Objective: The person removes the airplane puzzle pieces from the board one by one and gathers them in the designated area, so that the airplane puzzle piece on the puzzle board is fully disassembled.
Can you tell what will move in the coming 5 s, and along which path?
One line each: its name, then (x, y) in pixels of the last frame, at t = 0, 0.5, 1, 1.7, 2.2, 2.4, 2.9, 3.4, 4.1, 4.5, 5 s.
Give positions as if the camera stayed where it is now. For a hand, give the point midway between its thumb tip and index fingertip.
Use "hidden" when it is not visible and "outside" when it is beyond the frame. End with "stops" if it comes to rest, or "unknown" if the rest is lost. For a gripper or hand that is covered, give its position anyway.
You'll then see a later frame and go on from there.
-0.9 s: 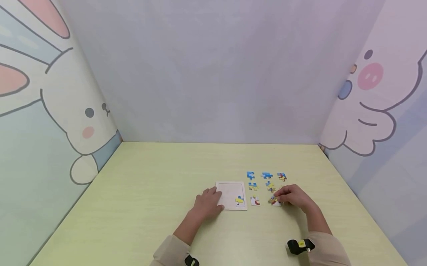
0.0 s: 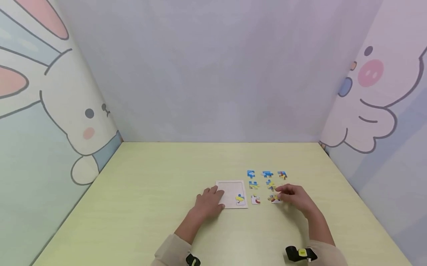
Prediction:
yellow, blue and white corner puzzle piece: (240, 199) (240, 199) (240, 199) (239, 200) (239, 200) (239, 200) (242, 197) (244, 196) (265, 197) (275, 196) (282, 198)
right hand: (280, 195) (262, 197) (247, 198) (241, 203) (241, 202) (242, 201) (244, 195) (247, 195) (268, 196) (279, 197) (287, 197)

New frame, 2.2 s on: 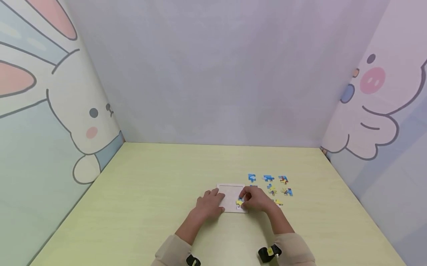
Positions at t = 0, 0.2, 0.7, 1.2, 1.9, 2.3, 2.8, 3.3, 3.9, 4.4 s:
yellow, blue and white corner puzzle piece: (240, 203) (240, 203) (242, 200) (245, 198) (266, 201) (276, 200) (283, 202) (291, 204) stops
right hand: (242, 205) (243, 204) (245, 198) (248, 198) (269, 200) (280, 201) (288, 202) (296, 203) stops

